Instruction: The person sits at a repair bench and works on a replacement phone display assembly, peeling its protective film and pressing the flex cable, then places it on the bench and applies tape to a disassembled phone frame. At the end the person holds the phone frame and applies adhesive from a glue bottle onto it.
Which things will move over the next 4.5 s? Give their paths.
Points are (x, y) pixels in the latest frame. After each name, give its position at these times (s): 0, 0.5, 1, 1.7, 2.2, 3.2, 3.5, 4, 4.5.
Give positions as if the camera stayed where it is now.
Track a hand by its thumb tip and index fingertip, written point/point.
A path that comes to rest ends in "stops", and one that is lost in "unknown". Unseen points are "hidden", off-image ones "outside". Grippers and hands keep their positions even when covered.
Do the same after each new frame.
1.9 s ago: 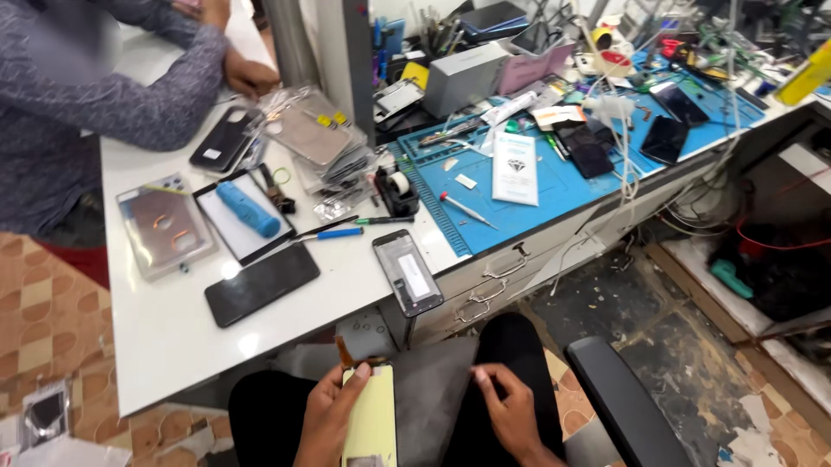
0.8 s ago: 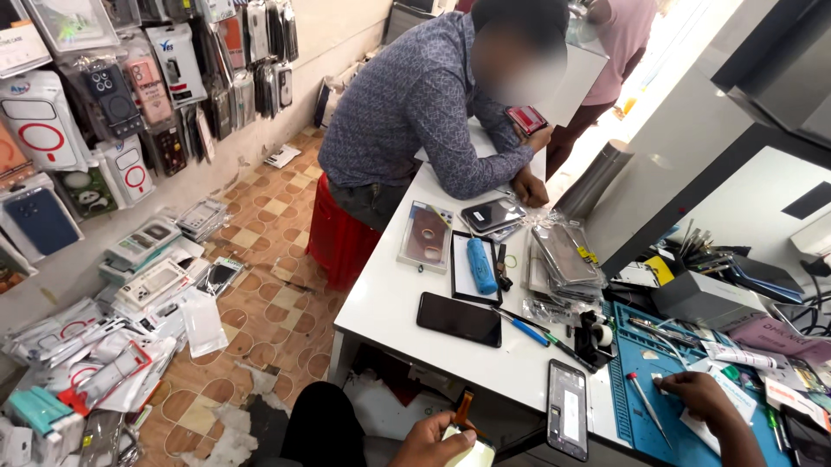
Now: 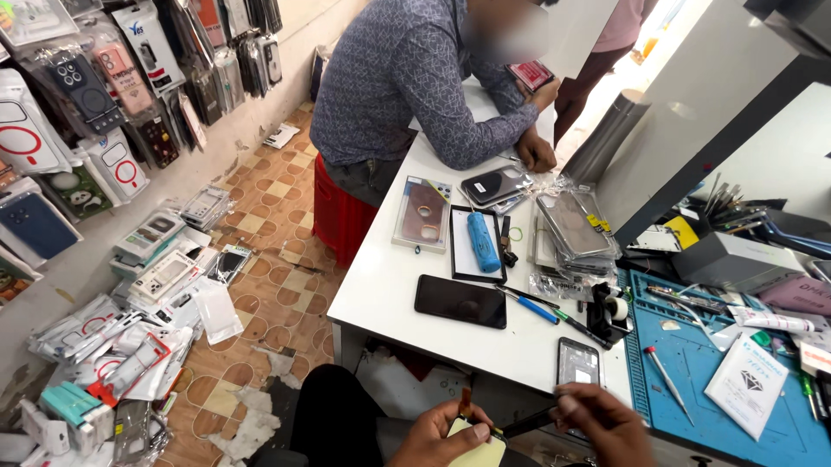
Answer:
phone display assembly with yellow backing: (476, 448) (479, 457) (512, 447) (503, 436) (468, 448) (491, 462) (498, 464) outside outside
small metal razor blade: (564, 403) (533, 427) (575, 445) (565, 438) (531, 407) (544, 422) (547, 425) (533, 418) (506, 424)
left hand: (482, 426)/(483, 426) (488, 433)/(489, 434) (518, 418)/(527, 421) (503, 400)/(515, 408) (468, 408)/(486, 412) (502, 411)/(522, 422) (508, 411)/(531, 425) (494, 415)/(517, 425) (471, 418)/(497, 426)
right hand: (571, 402)/(565, 394) (544, 437)/(537, 417) (579, 439)/(579, 427) (570, 433)/(573, 423) (544, 415)/(540, 399) (555, 437)/(553, 421) (562, 442)/(559, 423) (548, 436)/(543, 416) (517, 438)/(510, 413)

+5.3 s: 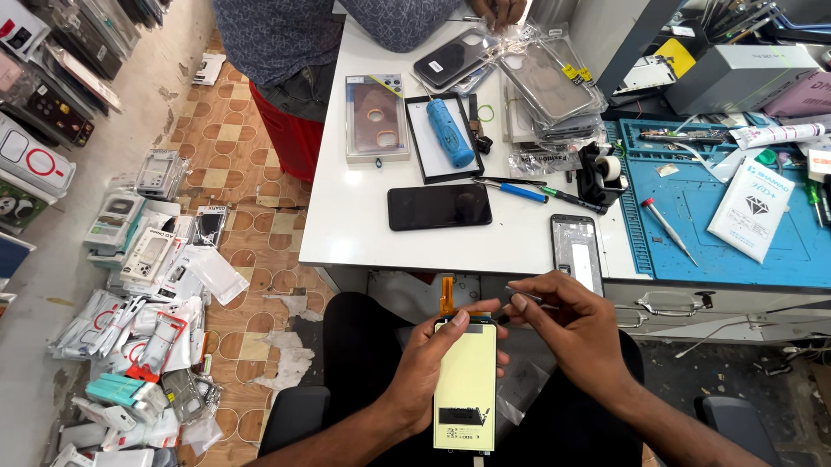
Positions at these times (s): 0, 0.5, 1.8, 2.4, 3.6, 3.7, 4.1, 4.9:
small metal razor blade: (508, 309) (505, 302) (507, 301) (513, 291) (497, 313) stops
right hand: (522, 305)/(514, 288) (518, 312)/(511, 295) (518, 304)/(510, 281) (522, 298)/(513, 273) (507, 326)/(498, 302) stops

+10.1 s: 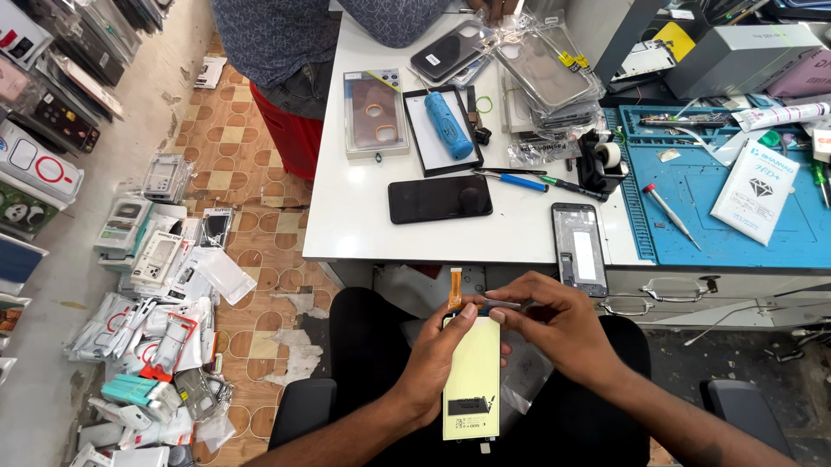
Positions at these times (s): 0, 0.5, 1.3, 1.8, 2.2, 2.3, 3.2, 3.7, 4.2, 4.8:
phone display assembly with yellow backing: (473, 376) (471, 375) (476, 374) (490, 375) (484, 377) (477, 379) (458, 382) (476, 375) (496, 373) (498, 382)
small metal razor blade: (486, 311) (488, 313) (505, 322) (577, 252) (574, 234) (567, 228) (527, 215) stops
thin blue film strip: hidden hidden (481, 328) (554, 245) (558, 231) (542, 229) (507, 221) stops
left hand: (468, 305)/(493, 305) (444, 299)/(494, 305) (441, 290)/(508, 307) (459, 273)/(530, 312) (454, 276)/(525, 317) (443, 281)/(516, 317) (416, 291)/(486, 311) (444, 314)/(509, 310) (466, 307)/(530, 316) (460, 309)/(532, 319)
right hand: (499, 317)/(489, 298) (499, 321)/(495, 309) (518, 331)/(507, 321) (586, 258)/(583, 257) (579, 237)/(579, 232) (561, 236)/(563, 225) (513, 257)/(509, 247) (507, 351)/(501, 325) (519, 358)/(520, 333) (525, 366)/(519, 341)

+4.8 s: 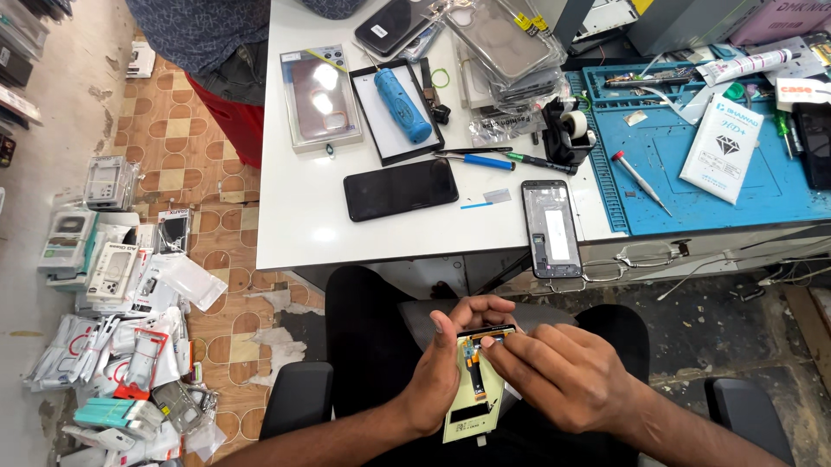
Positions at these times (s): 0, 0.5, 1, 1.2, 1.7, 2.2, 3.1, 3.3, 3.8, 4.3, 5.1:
phone display assembly with yellow backing: (476, 384) (478, 396) (478, 399) (478, 407) (481, 414) (482, 413) (483, 418) (482, 424) (484, 441) (478, 415) (481, 381)
left hand: (430, 313)/(508, 310) (430, 318)/(509, 317) (429, 325)/(510, 320) (431, 338)/(512, 329) (427, 353)/(516, 337) (430, 350)/(516, 341) (424, 355)/(524, 329) (421, 367)/(524, 332) (420, 455)/(525, 376) (425, 406)/(514, 324) (450, 360)/(496, 304)
right hand: (504, 363)/(495, 340) (502, 374)/(494, 349) (515, 387)/(492, 353) (513, 395)/(492, 364) (511, 399)/(495, 378) (509, 394)/(491, 375) (508, 402)/(487, 380) (496, 413)/(487, 389) (503, 456)/(491, 436) (515, 414)/(526, 375) (480, 376)/(488, 373)

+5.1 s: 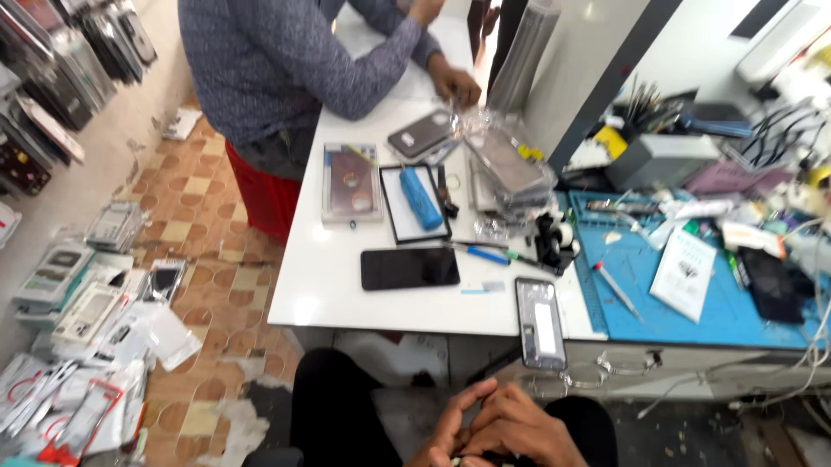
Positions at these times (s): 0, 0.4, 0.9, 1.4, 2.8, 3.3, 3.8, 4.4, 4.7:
phone display assembly with yellow backing: (467, 461) (494, 423) (522, 385) (545, 353) (460, 354) stops
left hand: (440, 433)/(485, 386) (482, 374)/(513, 341) (499, 342)/(539, 313) (517, 339)/(548, 338) (416, 346)/(425, 343) stops
right hand: (468, 452)/(476, 451) (498, 390)/(506, 392) (519, 372)/(526, 366) (562, 324)/(568, 318) (514, 352)/(506, 352) (519, 345)/(507, 344) stops

